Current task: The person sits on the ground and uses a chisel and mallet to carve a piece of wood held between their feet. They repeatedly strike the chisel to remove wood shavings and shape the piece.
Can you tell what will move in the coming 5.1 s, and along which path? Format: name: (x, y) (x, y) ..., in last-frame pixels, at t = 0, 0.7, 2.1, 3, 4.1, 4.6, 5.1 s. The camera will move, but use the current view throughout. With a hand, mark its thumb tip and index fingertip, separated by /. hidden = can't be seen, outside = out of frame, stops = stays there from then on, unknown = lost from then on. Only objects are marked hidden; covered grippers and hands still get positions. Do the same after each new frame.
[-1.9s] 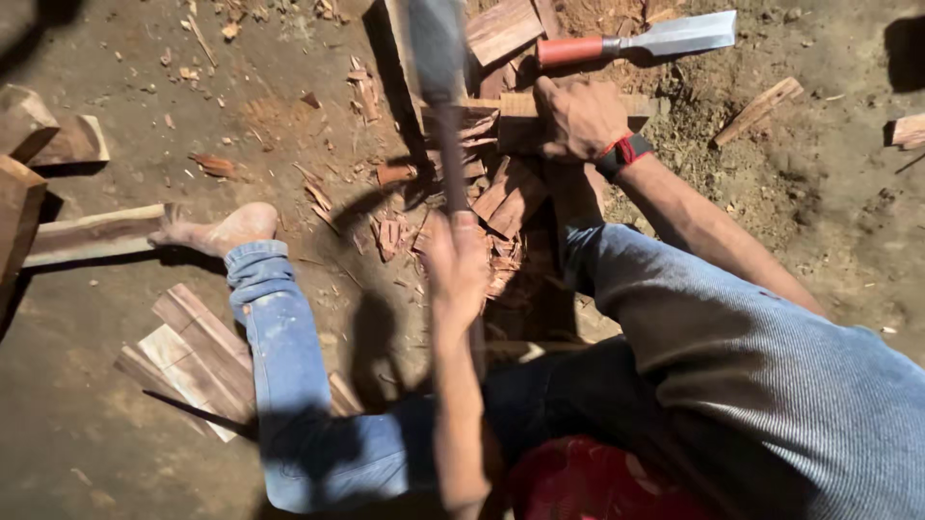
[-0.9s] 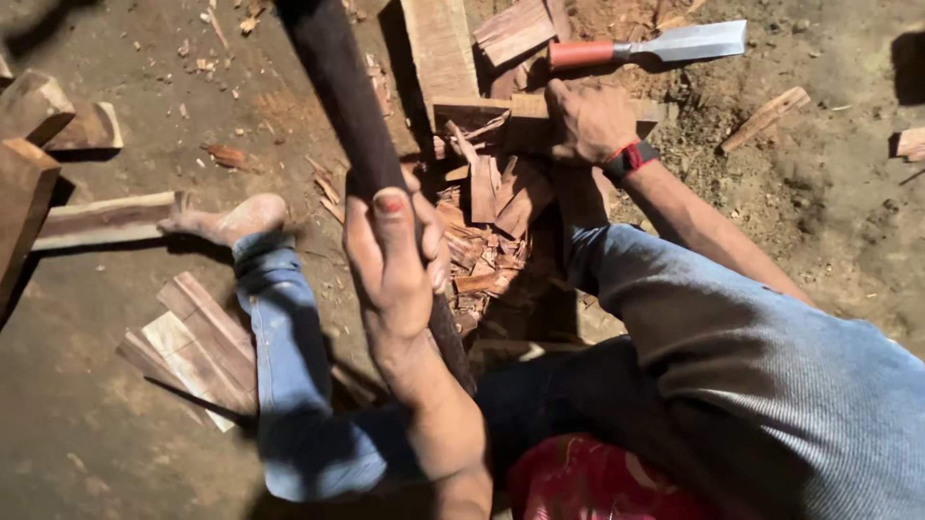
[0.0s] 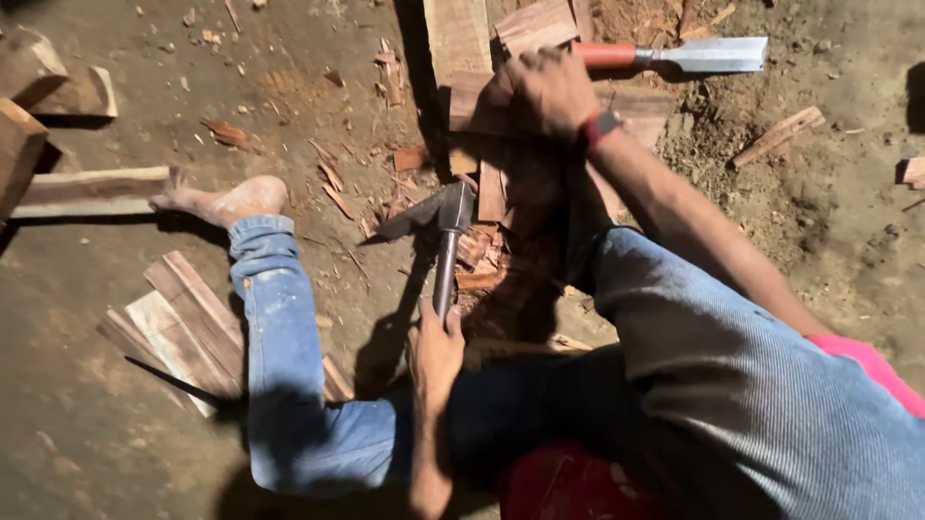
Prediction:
steel adze with dark wooden handle: (448, 253) (454, 249) (457, 248) (458, 249) (283, 271) (308, 267) (193, 227)
wide chisel with orange handle: (665, 56) (665, 56) (681, 51) (683, 29) (469, 27) (450, 66) (467, 74)
notched reddish-brown wood block: (556, 113) (529, 110) stops
left hand: (457, 310)/(435, 302) (465, 300)/(444, 295) (474, 274)/(475, 264) (475, 271)/(476, 260) (351, 217)/(321, 229) (373, 239)/(339, 229) (357, 207)/(345, 180)
right hand: (534, 106)/(507, 61) (565, 62)/(568, 19) (651, 55)/(628, 21) (617, 68)/(603, 20) (422, 52)/outside (427, 79)/(433, 51) (459, 94)/(454, 50)

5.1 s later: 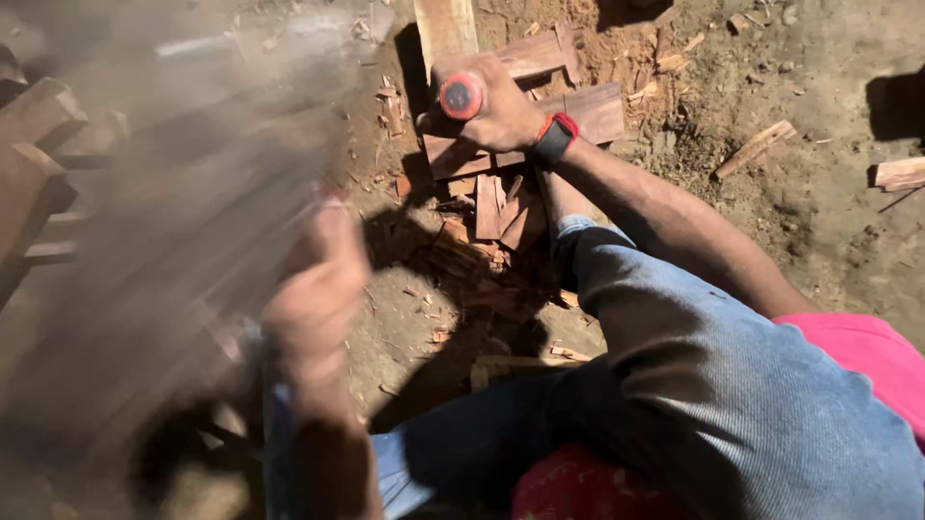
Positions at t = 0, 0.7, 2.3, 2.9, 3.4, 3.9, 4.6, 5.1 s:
steel adze with dark wooden handle: (217, 246) (264, 273) (419, 265) (487, 306) (488, 304) (473, 304) (454, 173) (453, 152)
wide chisel with orange handle: (462, 104) (475, 95) (535, 36) (553, 45) stops
notched reddish-brown wood block: (523, 133) (523, 133) (523, 133) (523, 133) (523, 133) (532, 137) (552, 140) (548, 147)
left hand: (369, 222)/(356, 200) (371, 259)/(358, 289) (443, 311)/(422, 306) (503, 340)/(484, 332) (506, 335)/(492, 334) (482, 348)/(464, 340) (470, 238)/(478, 241) (470, 214)/(472, 220)
right hand: (456, 123)/(449, 83) (426, 116)/(468, 111) (456, 41)/(473, 19) (530, 79)/(507, 59) (522, 46)/(534, 32) (571, 104)/(562, 94) (564, 129)/(549, 110) (556, 142)/(548, 121)

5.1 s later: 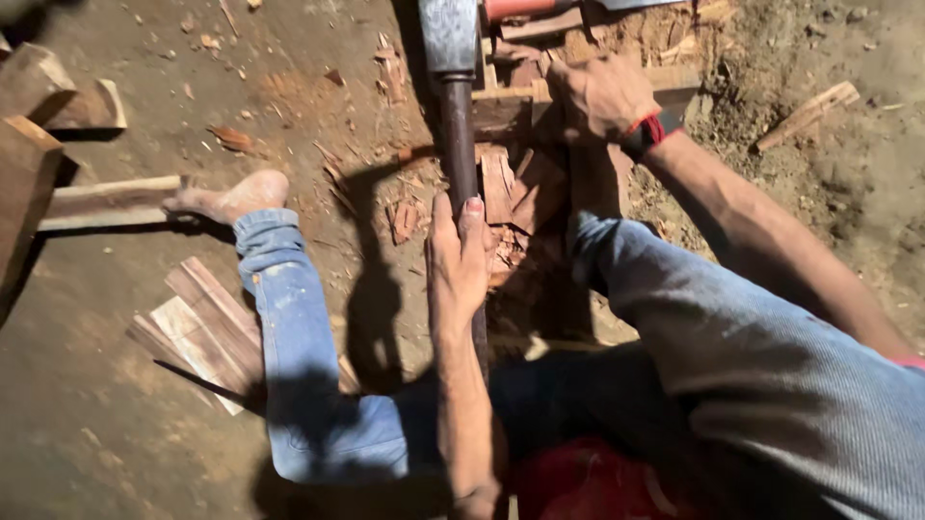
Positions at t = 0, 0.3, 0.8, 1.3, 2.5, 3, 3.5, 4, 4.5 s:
steel adze with dark wooden handle: (458, 123) (414, 102) (352, 106) (393, 97) (371, 86) (259, 94) (295, 91) (375, 87) (439, 139)
left hand: (477, 192)/(480, 198) (448, 223)/(452, 225) (416, 241)/(424, 216) (438, 246)/(442, 243) (419, 219)/(432, 194) (366, 257)/(385, 224) (363, 242)/(384, 219) (408, 213)/(420, 208) (446, 203)/(456, 217)
right hand: (577, 100)/(568, 75) (590, 99)/(560, 69) (580, 99)/(558, 65) (584, 96)/(563, 65) (574, 120)/(566, 72) (573, 122)/(569, 69) (571, 123)/(571, 65) (571, 130)/(574, 67) (572, 117)/(555, 70)

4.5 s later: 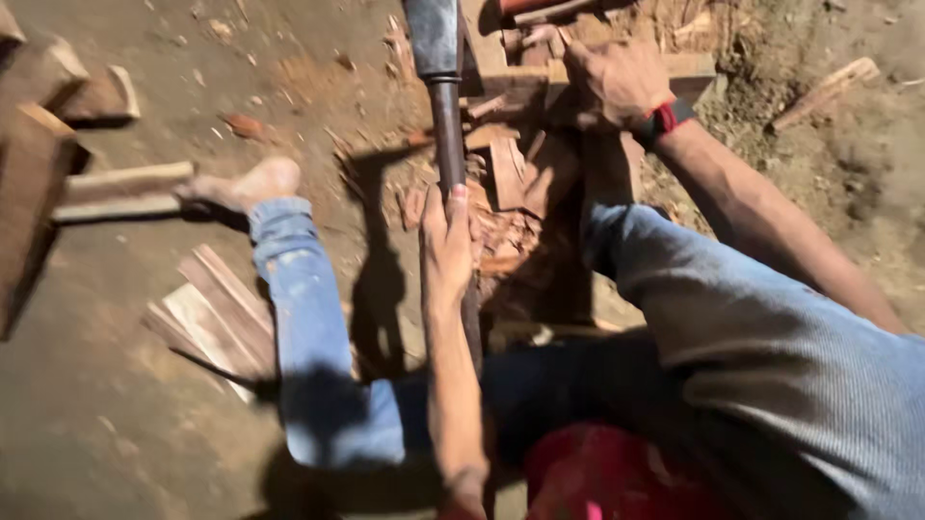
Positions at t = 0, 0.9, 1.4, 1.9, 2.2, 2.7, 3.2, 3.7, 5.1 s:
steel adze with dark wooden handle: (448, 123) (433, 130) (463, 106) (491, 137) (380, 77) (370, 65) (492, 102) (466, 118) (313, 61)
left hand: (456, 188)/(466, 202) (455, 209)/(459, 213) (488, 180)/(490, 189) (509, 198)/(510, 204) (438, 219)/(436, 205) (421, 207)/(428, 194) (489, 198)/(484, 193) (483, 179)/(485, 182) (375, 208)/(392, 191)
right hand: (581, 103)/(565, 55) (571, 104)/(574, 50) (576, 115)/(577, 49) (576, 109)/(574, 49) (575, 121)/(581, 50) (574, 123)/(585, 58) (572, 124)/(578, 60) (572, 119)/(583, 51) (578, 108)/(582, 56)

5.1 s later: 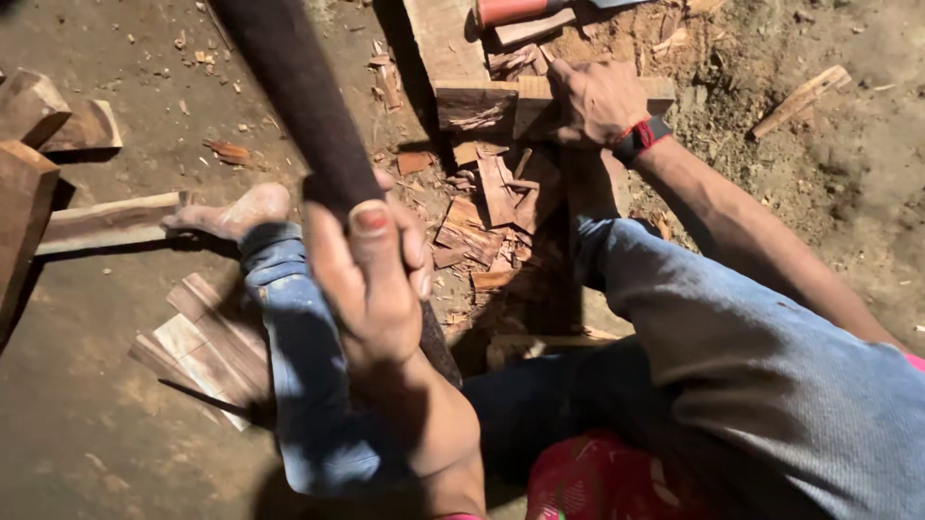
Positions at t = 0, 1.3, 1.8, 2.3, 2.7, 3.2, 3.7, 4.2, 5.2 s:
steel adze with dark wooden handle: (301, 94) (381, 94) (387, 86) (398, 83) (425, 122) (477, 133) (472, 128) (375, 95) (328, 94)
left hand: (369, 235)/(385, 216) (416, 206)/(422, 206) (433, 216)/(437, 212) (450, 214)/(448, 207) (459, 201)/(466, 211) (494, 194)/(497, 202) (488, 193)/(491, 200) (442, 209)/(449, 196) (400, 242)/(410, 225)
right hand: (563, 120)/(564, 70) (565, 131)/(568, 65) (557, 131)/(566, 74) (553, 133)/(566, 75) (551, 131)/(560, 76) (547, 131)/(551, 64) (549, 136)/(556, 71) (552, 129)/(557, 66) (553, 122)/(557, 69)

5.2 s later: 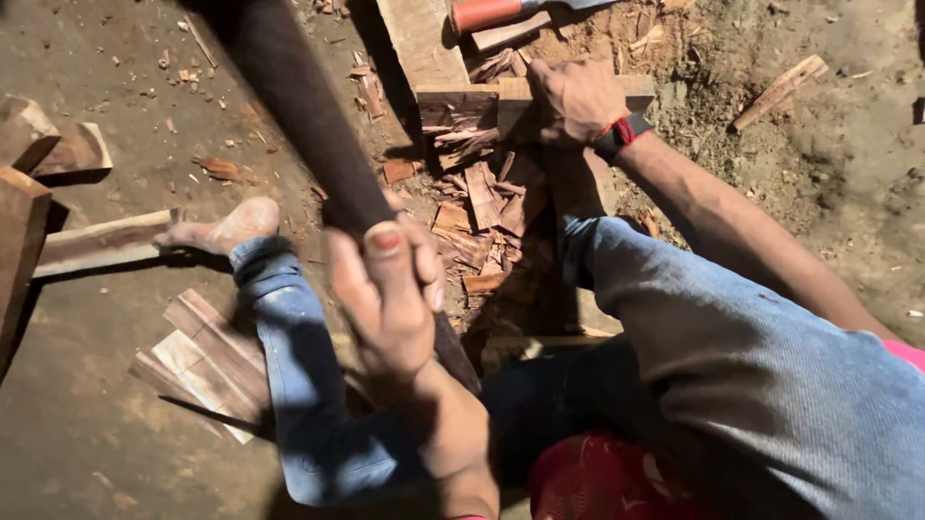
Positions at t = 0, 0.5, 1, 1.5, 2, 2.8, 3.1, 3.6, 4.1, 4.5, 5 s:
steel adze with dark wooden handle: (306, 108) (441, 114) (473, 140) (452, 144) (466, 147) (368, 118) (424, 131) (404, 119) (376, 104) (399, 104) (401, 133)
left hand: (386, 251)/(396, 233) (469, 222)/(467, 226) (488, 203)/(488, 202) (475, 202)/(477, 210) (479, 212)/(477, 211) (407, 213)/(411, 213) (435, 204)/(434, 205) (428, 207)/(428, 207) (424, 213)/(429, 213) (435, 210)/(440, 211) (435, 209)/(444, 217)

